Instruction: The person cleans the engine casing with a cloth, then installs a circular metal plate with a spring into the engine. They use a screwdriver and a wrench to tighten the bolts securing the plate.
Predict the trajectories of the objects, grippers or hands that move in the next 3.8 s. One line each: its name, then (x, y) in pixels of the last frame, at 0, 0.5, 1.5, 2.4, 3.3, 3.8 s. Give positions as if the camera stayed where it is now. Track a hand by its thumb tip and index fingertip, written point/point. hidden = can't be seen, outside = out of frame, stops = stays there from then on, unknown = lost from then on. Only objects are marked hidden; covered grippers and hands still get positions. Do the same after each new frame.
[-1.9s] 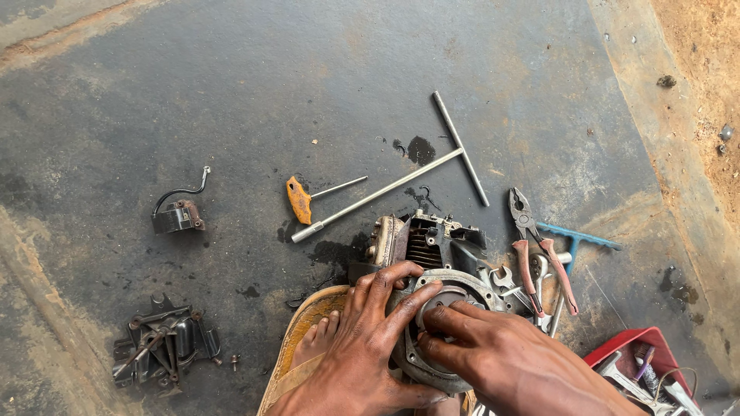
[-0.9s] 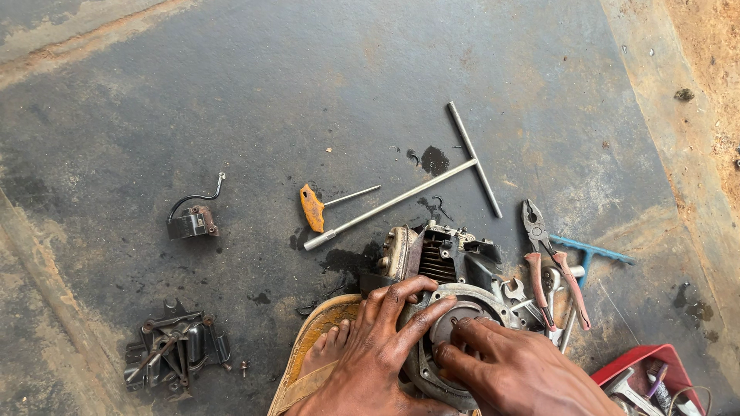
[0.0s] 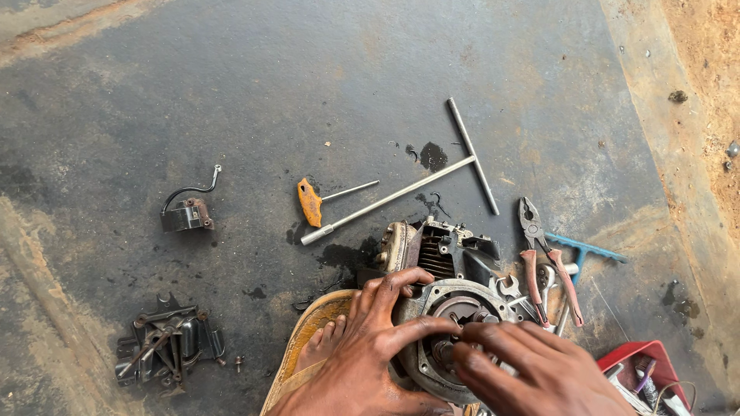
left hand: (445, 415)/(450, 340) outside/(451, 347) (434, 402)/(437, 348) (443, 408)/(433, 335) (446, 410)/(428, 320) (448, 410)/(428, 318)
right hand: (472, 381)/(463, 354) (478, 375)/(468, 348) (447, 382)/(456, 358) (467, 387)/(441, 338) (448, 380)/(460, 343) (467, 394)/(440, 344)

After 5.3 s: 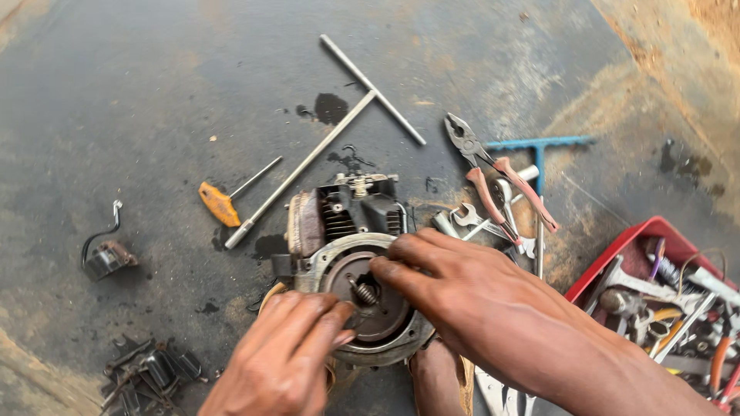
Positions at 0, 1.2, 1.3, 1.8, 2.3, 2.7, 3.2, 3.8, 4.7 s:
circular metal plate with spring: (367, 294) (351, 302) (350, 302) (359, 298) (370, 301) (370, 300) (374, 299) stops
left hand: (339, 337)/(345, 304) (321, 348)/(314, 317) (324, 345)/(324, 316) (336, 350)/(343, 325) (319, 370)/(351, 328) (342, 356)/(363, 320) (345, 363)/(350, 343) (350, 363)/(361, 344) (345, 360)/(355, 337)
right hand: (436, 308)/(377, 258) (380, 311)/(366, 282) (382, 314)/(372, 286) (410, 321)/(399, 293) (419, 303)/(421, 283) (410, 307)/(385, 264) (433, 309)/(395, 277) (413, 309)/(387, 258) (405, 305)/(429, 274)

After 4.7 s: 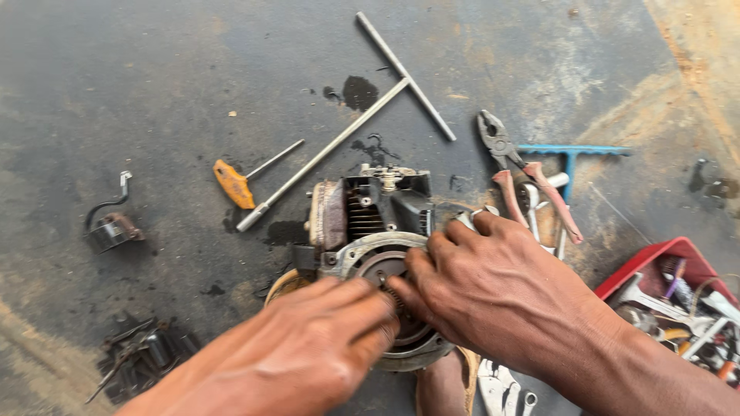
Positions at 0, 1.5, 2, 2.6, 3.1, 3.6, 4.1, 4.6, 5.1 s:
circular metal plate with spring: (393, 295) hidden hidden (398, 268) (395, 281) (397, 282) (395, 284) (392, 291) (392, 291)

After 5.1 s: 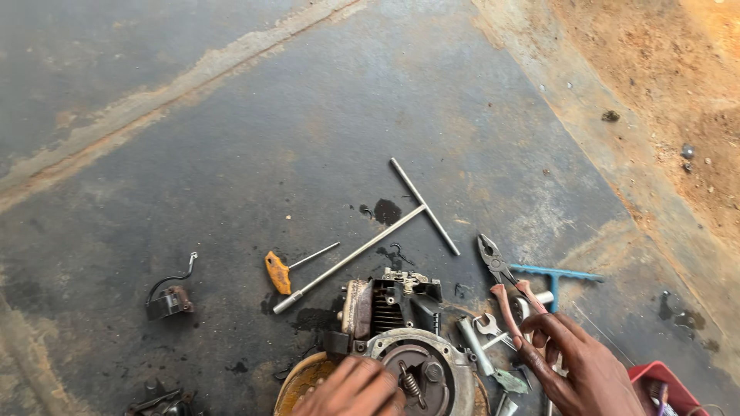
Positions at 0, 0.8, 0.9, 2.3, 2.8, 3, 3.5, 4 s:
orange T-handle screwdriver: (287, 268) (287, 268) (287, 268) (477, 300) (455, 311) (466, 310) (466, 305) (461, 314)
left hand: (402, 403)/(399, 388) (315, 315)/(314, 286) (299, 299)/(294, 264) (463, 282)/(456, 271) (465, 316)/(468, 304) (460, 299)/(463, 293) (472, 305)/(469, 294) (464, 321)/(463, 294)
right hand: (516, 339)/(525, 331) (490, 338)/(492, 320) (488, 338)/(492, 321) (472, 305)/(460, 301) (477, 310)/(453, 311) (483, 305)/(465, 299) (481, 297)/(468, 295) (475, 307)/(475, 311)

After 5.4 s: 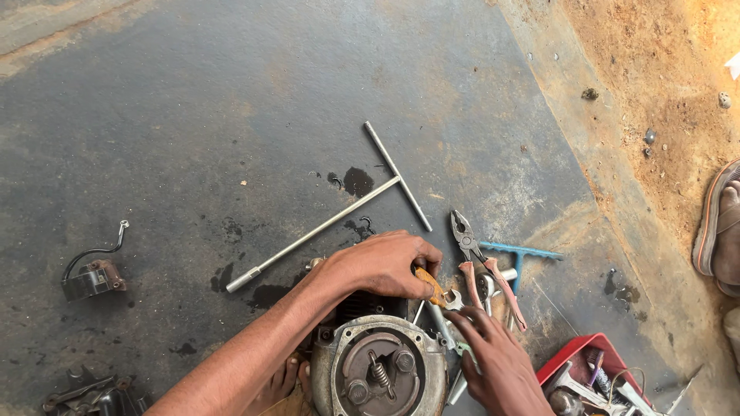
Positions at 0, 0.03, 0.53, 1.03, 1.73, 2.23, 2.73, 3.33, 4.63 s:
orange T-handle screwdriver: (428, 289) (427, 289) (425, 282) (419, 280) (414, 278) (418, 285) (420, 285) (424, 286) (430, 289)
silver open-end wrench: (461, 306) (461, 306) (461, 306) (461, 306) (461, 306) (461, 306) (466, 322) (491, 360) (446, 365)
left hand: (428, 300)/(434, 282) (428, 299)/(434, 282) (427, 293)/(434, 275) (424, 285)/(432, 272) (409, 286)/(433, 273) (415, 289)/(442, 282) (418, 290)/(436, 277) (423, 289)/(438, 276) (428, 295)/(442, 279)
right hand: (466, 356)/(448, 306) (466, 354)/(443, 304) (507, 376)/(501, 351) outside/(513, 399) (506, 401)/(504, 382) (471, 327)/(472, 293) (464, 333)/(473, 301) (474, 352)/(466, 348) (462, 380)/(456, 364)

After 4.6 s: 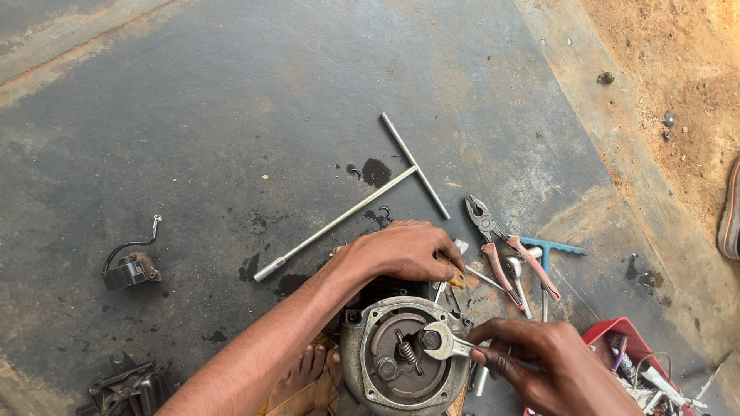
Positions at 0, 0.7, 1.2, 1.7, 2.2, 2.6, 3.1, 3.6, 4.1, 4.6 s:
orange T-handle screwdriver: (450, 276) (448, 274) (444, 275) (444, 275) (445, 276) (450, 274) (471, 305) stops
silver open-end wrench: (468, 349) (488, 364) (475, 358) (488, 381) (471, 355) (467, 401) (514, 365) (520, 356) (485, 361) (473, 356)
left hand: (448, 281)/(461, 267) (444, 280)/(459, 269) (436, 278)/(453, 269) (440, 277)/(453, 269) (436, 280)/(450, 269) (445, 278)/(458, 267) (458, 299)/(467, 296) (477, 317)/(474, 303) (491, 291)/(458, 300) (488, 287)/(452, 295)
right hand: (485, 364)/(478, 349) (511, 377)/(503, 369) (493, 379)/(488, 363) (511, 398)/(500, 383) (488, 364)/(480, 359) (467, 394)/(467, 391) (530, 386)/(529, 381) (544, 380)/(541, 373) (510, 375)/(498, 361) (493, 366)/(486, 355)

